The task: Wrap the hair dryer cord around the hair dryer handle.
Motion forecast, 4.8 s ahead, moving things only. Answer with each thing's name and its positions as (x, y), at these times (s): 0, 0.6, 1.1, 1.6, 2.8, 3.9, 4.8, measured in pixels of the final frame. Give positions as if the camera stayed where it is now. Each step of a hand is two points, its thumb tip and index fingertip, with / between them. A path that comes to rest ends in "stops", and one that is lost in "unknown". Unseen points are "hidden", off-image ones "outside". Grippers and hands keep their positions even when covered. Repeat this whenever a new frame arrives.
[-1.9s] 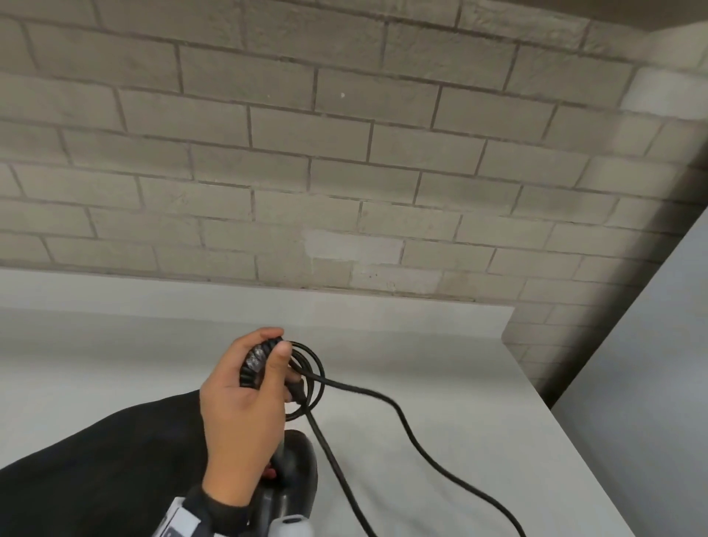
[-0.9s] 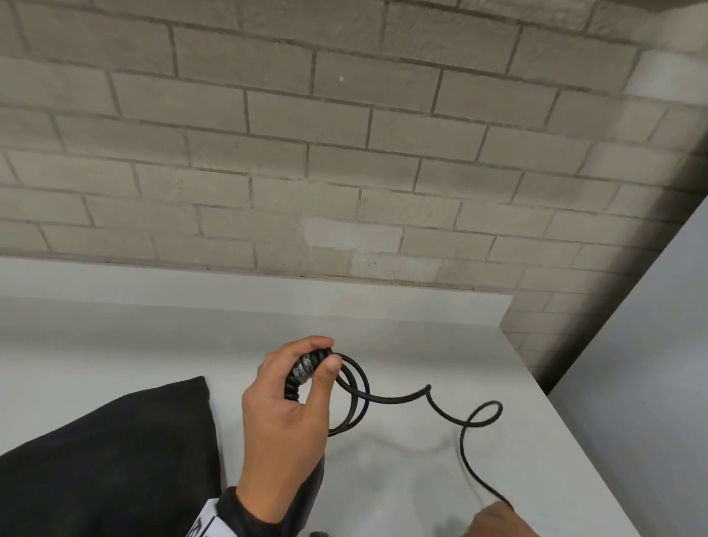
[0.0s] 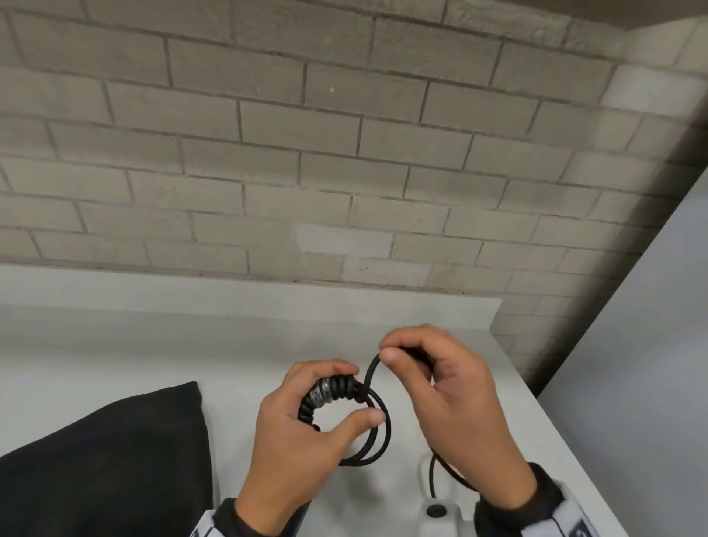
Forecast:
black hair dryer with coiled cord: (352, 443) (347, 427) (349, 419) (350, 412) (349, 415) (340, 411) (333, 395)
left hand: (381, 421)/(359, 376) (354, 387)/(347, 368) (354, 369)/(352, 355) (338, 355)/(337, 354) (334, 344)/(342, 351) (327, 333)/(336, 340) (321, 323)/(327, 329)
right hand: (384, 352)/(380, 358) (335, 446)/(339, 417) (349, 415)/(352, 387) (365, 390)/(362, 384) (391, 431)/(379, 429) (489, 436)/(495, 445) outside

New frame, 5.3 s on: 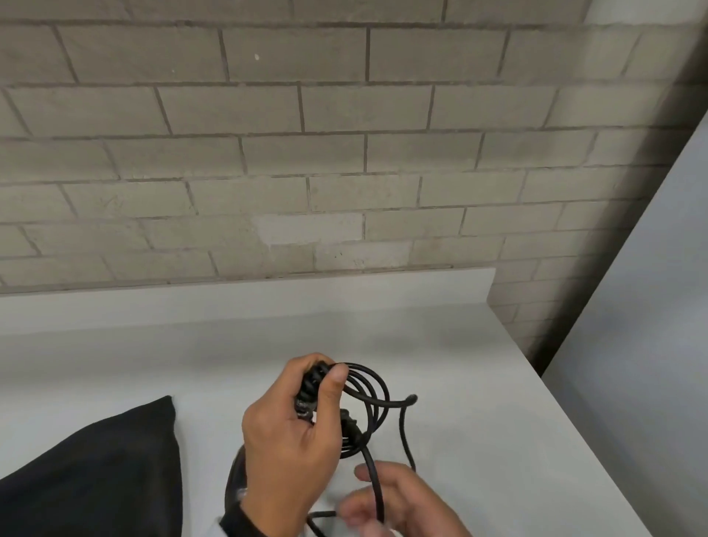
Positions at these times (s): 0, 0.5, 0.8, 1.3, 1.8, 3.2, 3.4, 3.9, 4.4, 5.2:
black hair dryer with coiled cord: (346, 437) (317, 431) (300, 430) (268, 467) (274, 481) (285, 450) (275, 457) (279, 445) (284, 434) (297, 429)
left hand: (340, 372)/(340, 375) (296, 349)/(305, 356) (282, 356)/(292, 360) (266, 403)/(272, 386) (265, 419)/(277, 403) (266, 371)/(261, 334) (257, 368)/(274, 350) (261, 361)/(269, 347) (262, 352)/(276, 348) (274, 344)/(287, 342)

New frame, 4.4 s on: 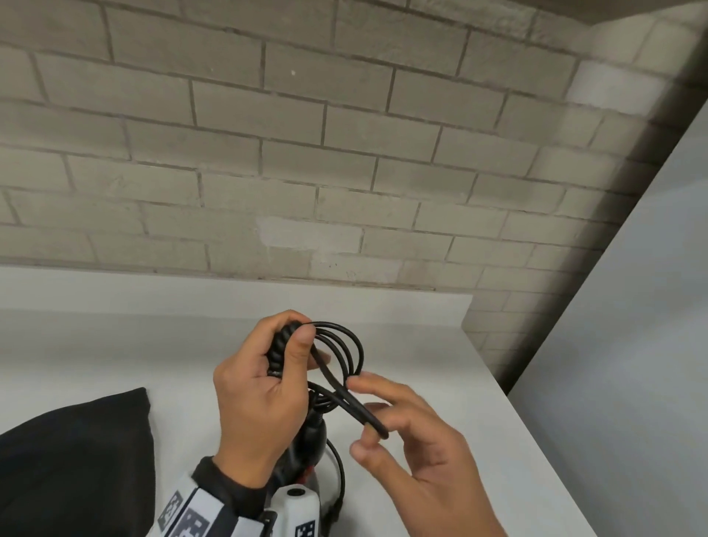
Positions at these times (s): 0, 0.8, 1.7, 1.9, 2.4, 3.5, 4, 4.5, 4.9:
black hair dryer with coiled cord: (317, 404) (324, 405) (306, 393) (316, 399) (316, 404) (324, 452) (325, 450) (325, 425) (335, 427)
left hand: (304, 327)/(312, 327) (311, 322)/(319, 324) (292, 308)/(297, 311) (308, 319)/(312, 319) (310, 322)/(313, 323) (344, 360)/(338, 359) (329, 367)/(326, 361) (331, 341)/(336, 339) (330, 339)/(337, 342)
right hand: (350, 449)/(354, 448) (375, 490)/(383, 431) (542, 434)/(521, 435) (500, 423)/(525, 422) (444, 456)/(402, 474) (378, 338)/(372, 327) (360, 354)/(331, 384) (338, 405)/(335, 389) (344, 408)/(339, 399)

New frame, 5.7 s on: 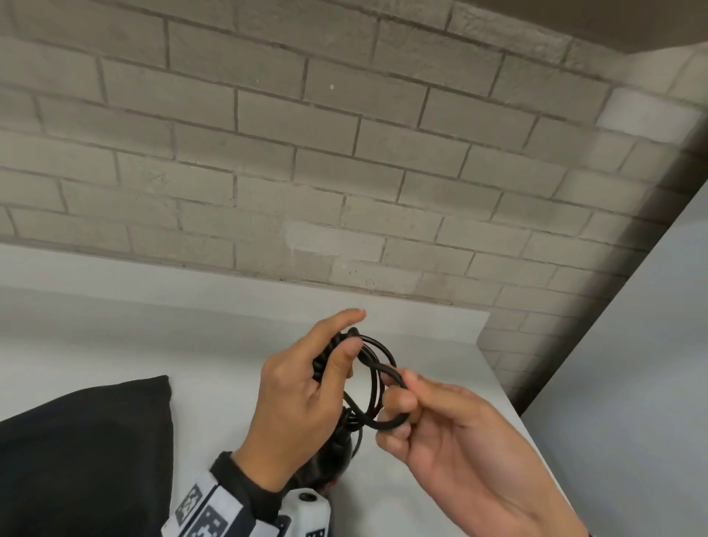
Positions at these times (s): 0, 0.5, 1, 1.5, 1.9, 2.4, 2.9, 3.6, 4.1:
black hair dryer with coiled cord: (350, 421) (348, 425) (344, 430) (326, 407) (336, 411) (326, 411) (325, 419) (337, 435) (350, 442)
left hand: (352, 337)/(361, 314) (352, 336)/(355, 348) (348, 333)/(355, 347) (313, 316)/(325, 330) (329, 322)/(337, 332) (317, 318)/(323, 330) (309, 321)/(322, 335) (342, 345)/(343, 350) (375, 372)/(364, 360)
right hand: (402, 375)/(381, 377) (365, 437)/(360, 426) (434, 473)/(400, 434) (496, 450)/(453, 395) (458, 406)/(474, 391) (397, 465)/(370, 472) outside (393, 405)/(389, 403) (371, 328)/(369, 320)

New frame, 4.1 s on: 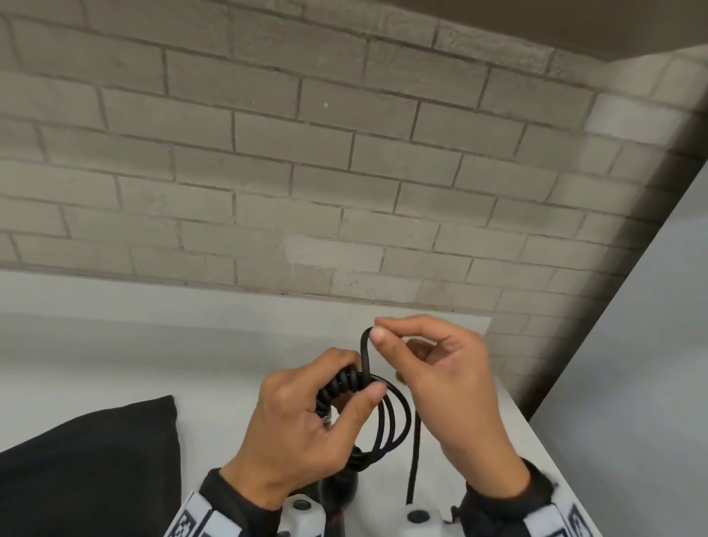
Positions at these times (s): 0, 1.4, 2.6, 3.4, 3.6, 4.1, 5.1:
black hair dryer with coiled cord: (360, 454) (372, 441) (384, 441) (404, 448) (404, 446) (403, 433) (405, 439)
left hand: (382, 382)/(370, 371) (370, 354)/(369, 349) (395, 370)/(393, 361) (384, 361)/(379, 361) (402, 365)/(397, 367) (410, 367)/(406, 368) (407, 377)/(404, 368)
right hand: (375, 338)/(373, 331) (367, 397)/(355, 398) (474, 401)/(433, 431) outside/(505, 486) (529, 471)/(518, 466) (417, 429)/(408, 404) outside/(395, 498)

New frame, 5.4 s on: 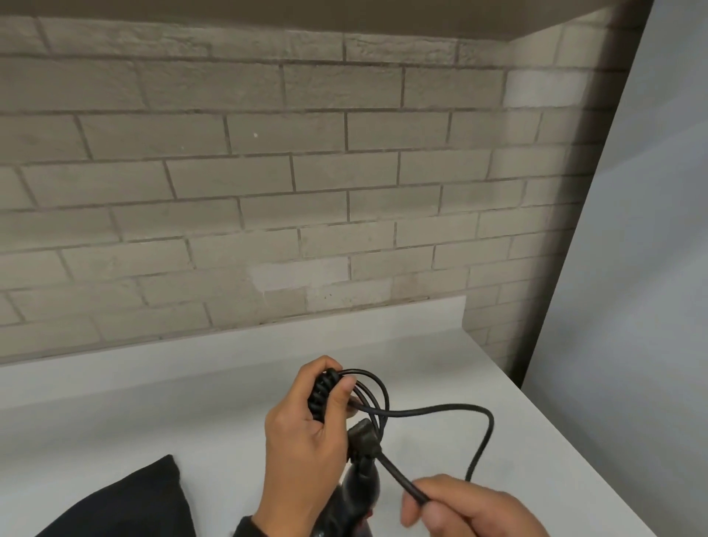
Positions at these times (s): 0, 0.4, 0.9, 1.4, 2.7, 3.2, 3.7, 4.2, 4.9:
black hair dryer with coiled cord: (363, 448) (361, 453) (374, 460) (362, 476) (356, 459) (351, 453) (357, 459) (343, 448) (343, 446)
left hand: (352, 384)/(350, 378) (346, 385)/(346, 376) (357, 389)/(360, 386) (356, 398)/(363, 394) (348, 383)/(354, 373) (343, 392)/(340, 375) (343, 387)/(340, 354) (326, 377)/(329, 374) (324, 377)/(325, 373)

